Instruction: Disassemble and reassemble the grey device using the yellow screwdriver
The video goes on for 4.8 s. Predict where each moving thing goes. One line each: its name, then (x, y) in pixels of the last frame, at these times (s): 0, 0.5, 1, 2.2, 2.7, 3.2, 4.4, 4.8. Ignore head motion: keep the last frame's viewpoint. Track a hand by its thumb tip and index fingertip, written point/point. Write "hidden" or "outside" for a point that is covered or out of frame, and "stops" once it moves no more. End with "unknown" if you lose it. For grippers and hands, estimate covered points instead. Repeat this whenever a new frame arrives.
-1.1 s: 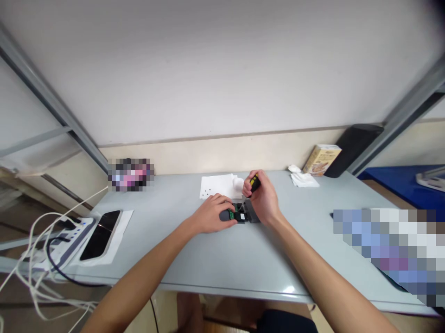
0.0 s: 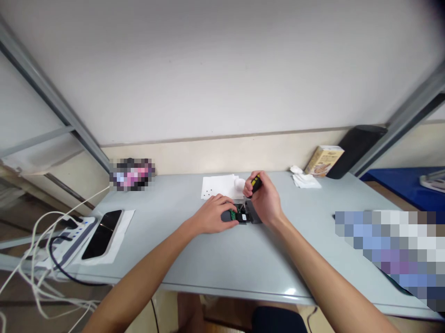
left hand: (237, 223)/(236, 215) (237, 223)/(236, 215) (237, 223)/(236, 215) (237, 223)/(236, 215) (237, 223)/(236, 215) (237, 223)/(236, 215) (234, 213)/(234, 215) (219, 201)/(228, 207)
right hand: (259, 171)/(254, 180) (260, 171)/(254, 181) (260, 171)/(254, 180) (259, 172)/(253, 181) (258, 173)/(252, 181) (258, 173)/(253, 181) (269, 169)/(264, 176) (261, 171)/(256, 180)

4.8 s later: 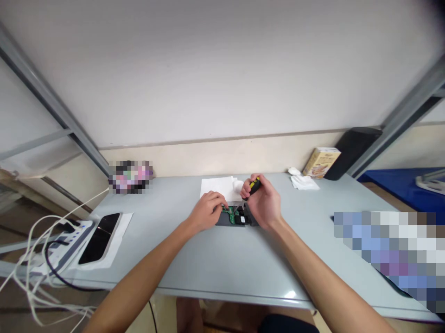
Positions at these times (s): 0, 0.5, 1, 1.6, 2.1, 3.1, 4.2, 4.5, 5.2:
yellow and black screwdriver: (253, 188) (239, 196) (257, 186) (267, 183) (248, 189) (242, 191) (231, 186) stops
left hand: (218, 204)/(227, 210) (217, 204)/(224, 211) (236, 228)/(240, 208) (236, 228)/(241, 206) (232, 223)/(234, 196) (218, 207)/(224, 209) stops
right hand: (260, 174)/(255, 183) (246, 181)/(242, 191) (262, 172)/(258, 180) (276, 168)/(274, 177) (259, 174)/(255, 181) (249, 180)/(247, 183) (238, 168)/(233, 176) (231, 171)/(226, 178) (238, 168)/(229, 174)

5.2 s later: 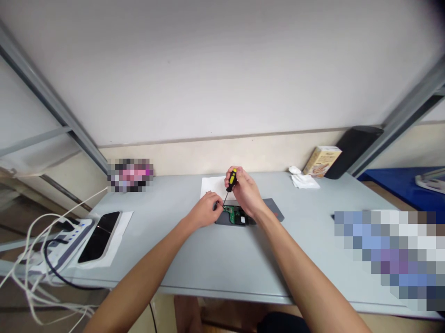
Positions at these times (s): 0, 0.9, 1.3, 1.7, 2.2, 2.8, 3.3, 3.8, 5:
right hand: (239, 166)/(230, 172) (247, 163)/(237, 170) (235, 169)/(232, 176) (243, 165)/(230, 171) (235, 168)/(228, 176) (232, 170)/(230, 177) (241, 168)/(233, 172) (240, 167)/(232, 171) (231, 171)/(230, 176)

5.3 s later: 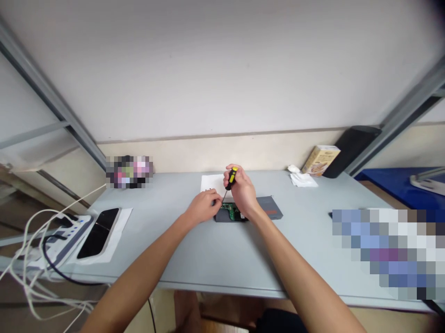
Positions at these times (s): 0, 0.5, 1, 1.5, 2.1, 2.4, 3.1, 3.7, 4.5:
yellow and black screwdriver: (230, 180) (237, 185) (237, 186) (239, 184) (247, 180) (252, 180) (256, 188) (263, 187) (248, 181)
left hand: (217, 201)/(221, 208) (218, 200)/(221, 207) (218, 201)/(221, 207) (217, 200)/(222, 205) (221, 201)/(223, 203) (220, 201)/(223, 203) (217, 203)/(221, 205) (218, 204)/(221, 206) (225, 187)/(224, 189)
right hand: (239, 165)/(229, 170) (242, 163)/(239, 179) (241, 163)/(241, 179) (244, 162)/(244, 177) (255, 160)/(255, 175) (260, 161)/(260, 173) (265, 172)/(268, 178) (273, 173)/(277, 178) (238, 178)/(241, 186)

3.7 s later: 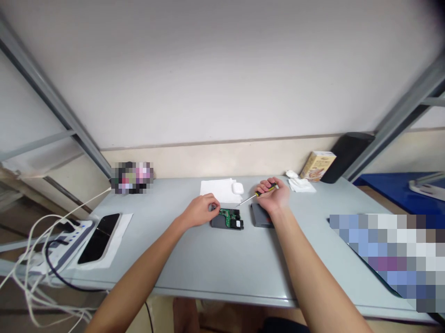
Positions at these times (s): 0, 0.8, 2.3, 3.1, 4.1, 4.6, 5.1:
yellow and black screwdriver: (261, 192) (245, 187) (251, 244) (264, 214) (292, 190) (269, 196) (264, 197)
green circuit board: (232, 218) (232, 218) (235, 239) (239, 242) stops
left hand: (217, 209)/(219, 211) (224, 192)/(223, 195) (213, 229)/(218, 201) (236, 257)/(236, 231) (229, 188)/(227, 191) (225, 187)/(223, 191) (211, 221)/(214, 225)
right hand: (270, 179)/(274, 184) (235, 184)/(238, 192) (246, 247)/(240, 239) (260, 202)/(258, 210) (296, 173)/(295, 177) (272, 177)/(270, 184) (271, 177)/(268, 187)

